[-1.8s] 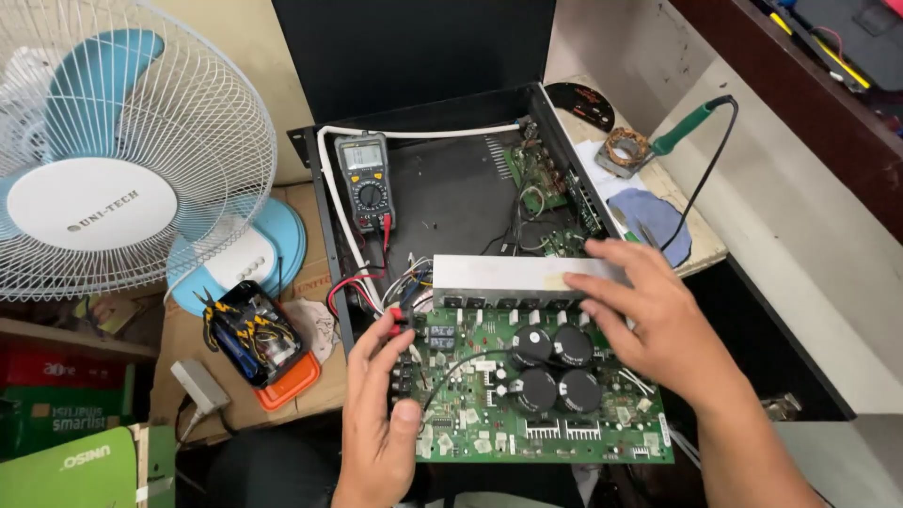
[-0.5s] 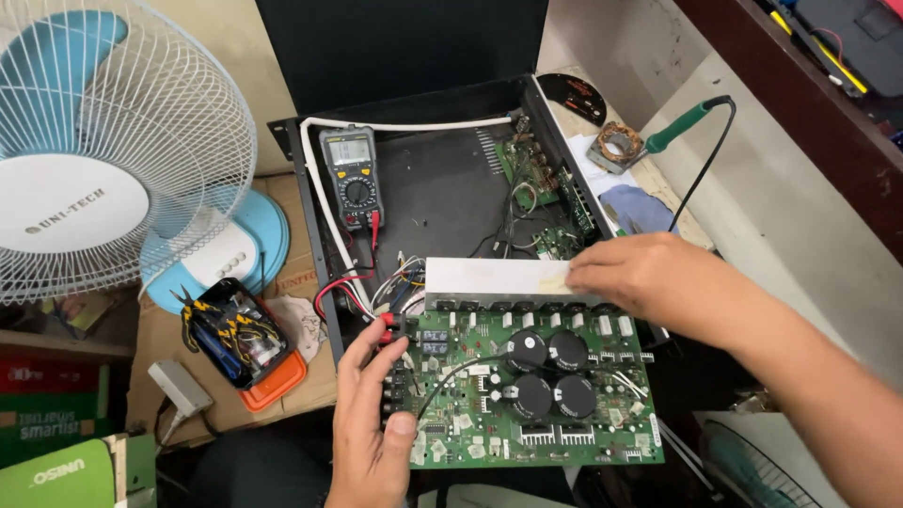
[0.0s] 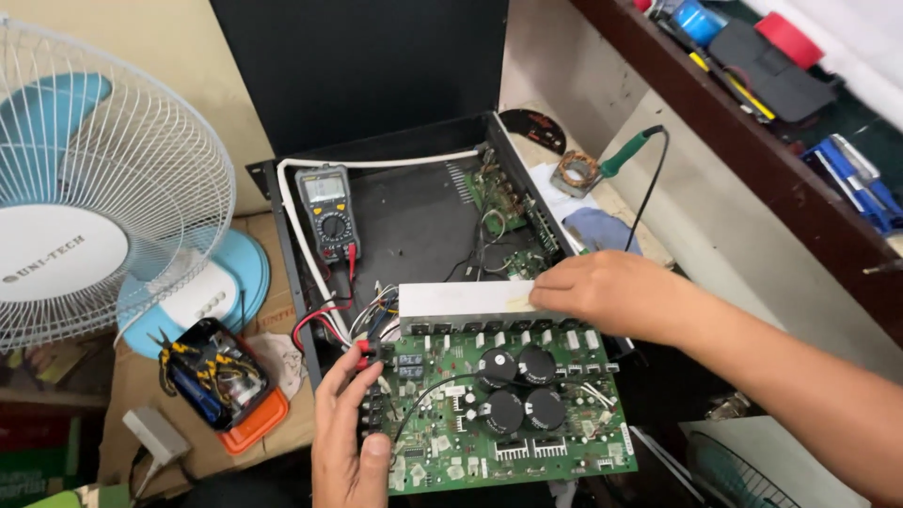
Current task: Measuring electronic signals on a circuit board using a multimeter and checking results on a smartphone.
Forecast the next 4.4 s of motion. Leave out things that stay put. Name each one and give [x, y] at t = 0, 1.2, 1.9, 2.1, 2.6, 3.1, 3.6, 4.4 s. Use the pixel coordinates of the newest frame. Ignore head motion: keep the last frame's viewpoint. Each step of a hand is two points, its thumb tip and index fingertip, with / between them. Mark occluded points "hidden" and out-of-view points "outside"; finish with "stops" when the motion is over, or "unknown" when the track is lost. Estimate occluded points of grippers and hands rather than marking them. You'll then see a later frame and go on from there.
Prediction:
right hand: [575, 292]/[538, 301] [564, 296]/[556, 310] [541, 310]/[530, 303] [538, 304]/[534, 307] [536, 288]/[528, 295] [530, 281]/[530, 296] [528, 282]/[529, 293] [535, 288]/[543, 297]

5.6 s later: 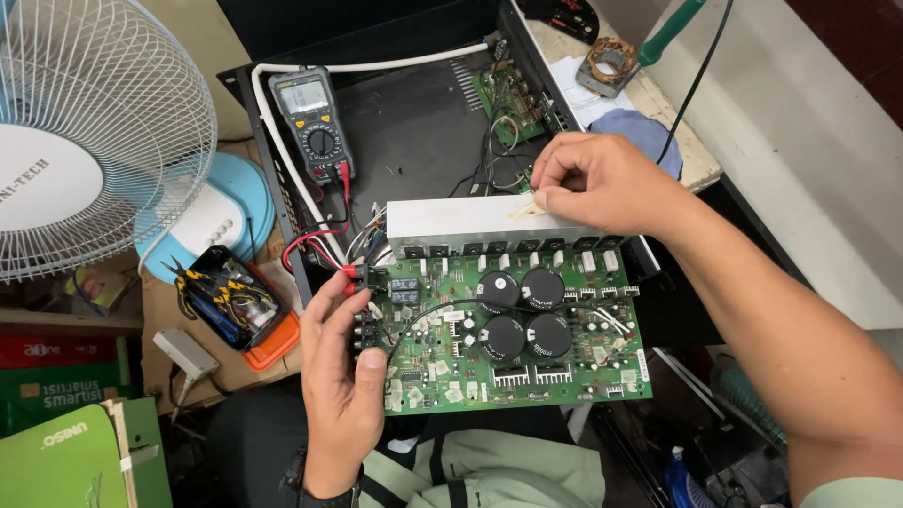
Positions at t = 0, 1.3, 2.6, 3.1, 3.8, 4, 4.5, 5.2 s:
red multimeter probe: hidden hidden hidden hidden hidden hidden [290, 415] [342, 477]
black multimeter probe: hidden hidden hidden hidden hidden hidden [312, 446] [377, 494]
left hand: [372, 351]/[368, 293] [378, 347]/[369, 294] [310, 448]/[281, 402] outside [328, 292]/[318, 257] [333, 297]/[335, 293] [268, 399]/[280, 383] outside/[451, 489]
right hand: [543, 198]/[556, 207] [534, 200]/[545, 204] [578, 279]/[562, 291] outside [372, 480]/[371, 476] [368, 474]/[369, 470] [335, 502]/[313, 418] outside

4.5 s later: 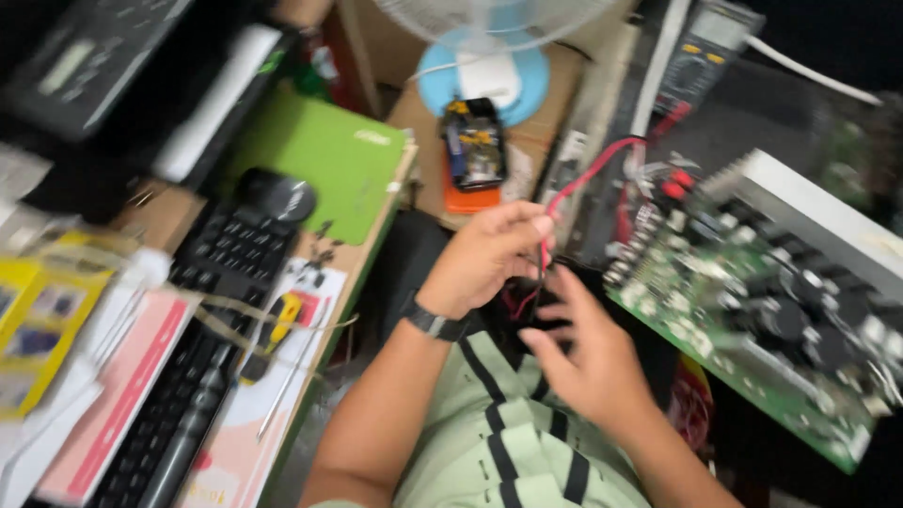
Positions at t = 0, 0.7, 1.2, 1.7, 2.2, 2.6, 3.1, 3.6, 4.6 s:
red multimeter probe: [545, 251] [644, 308] [688, 449] [872, 431] outside outside outside outside outside
black multimeter probe: [540, 285] [657, 342] [711, 253] [833, 441] [862, 440] outside [872, 275] [839, 271] [825, 283]
left hand: [547, 226]/[552, 224] [634, 394]/[656, 395] [707, 280]/[768, 303] outside outside/[875, 472] outside outside [857, 275]/outside [840, 277]/[902, 271]
right hand: [531, 335]/[556, 267] [689, 352]/[670, 314] [669, 437]/[640, 431] [786, 450]/[775, 419] outside outside outside outside outside

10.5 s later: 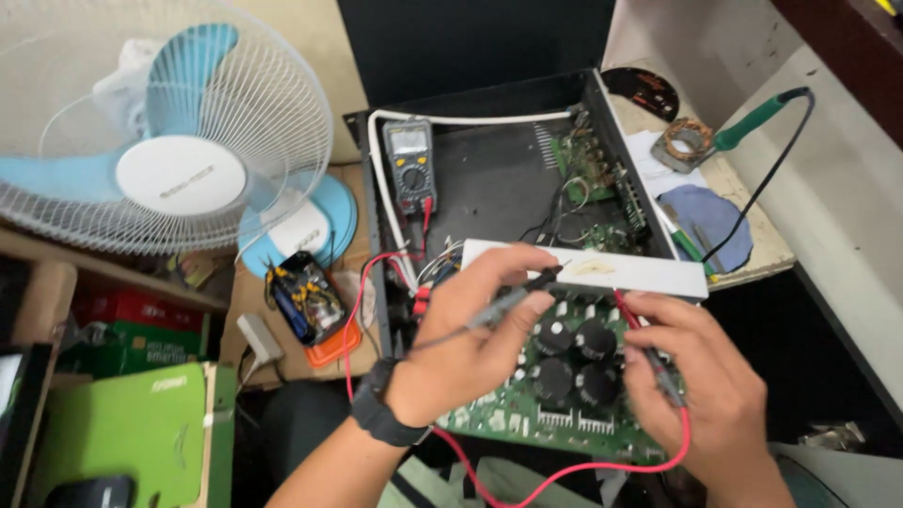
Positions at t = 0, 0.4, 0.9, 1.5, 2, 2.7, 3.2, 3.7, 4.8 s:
red multimeter probe: [649, 353] [571, 338] [546, 348] [509, 365] [562, 307] [558, 293] [560, 293] [561, 294] [565, 299]
black multimeter probe: [511, 301] [197, 409] [367, 476] [572, 386] [672, 354] [639, 334] [641, 336] [641, 340] [636, 334]
left hand: [539, 296]/[550, 264] [265, 426]/[294, 406] [408, 497]/[422, 475] [532, 416]/[554, 346] [564, 325]/[579, 295] [566, 302]/[570, 289] [566, 302]/[568, 287] [570, 305]/[573, 288] [564, 314]/[573, 299]
right hand: [632, 343]/[626, 333] [561, 362]/[585, 315] [464, 456]/[417, 439] [627, 381]/[599, 365] [664, 316]/[673, 317] [622, 308]/[629, 309] [618, 307]/[619, 307] stops

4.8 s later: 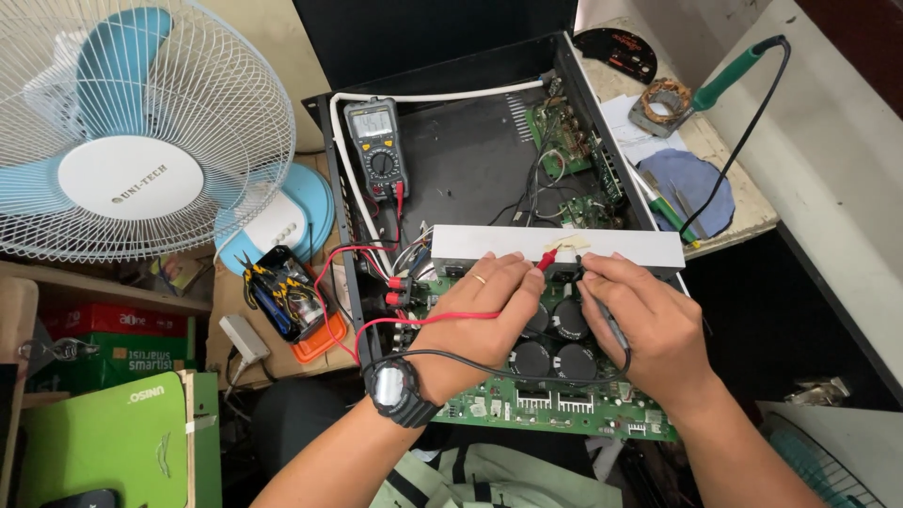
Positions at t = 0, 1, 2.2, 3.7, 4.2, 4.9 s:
red multimeter probe: [531, 279] [536, 280] [536, 277] [361, 393] [370, 375] [374, 370]
black multimeter probe: [604, 310] [606, 312] [609, 314] [410, 440] [419, 426] [420, 412]
left hand: [530, 295]/[539, 279] [531, 302]/[543, 283] [527, 307]/[540, 282] [408, 403]/[431, 438] [402, 380]/[422, 414] [402, 373]/[421, 399]
right hand: [582, 286]/[584, 284] [579, 287]/[583, 287] [586, 288]/[588, 284] [621, 268]/[601, 264] [583, 245]/[570, 239] [590, 246]/[578, 245]

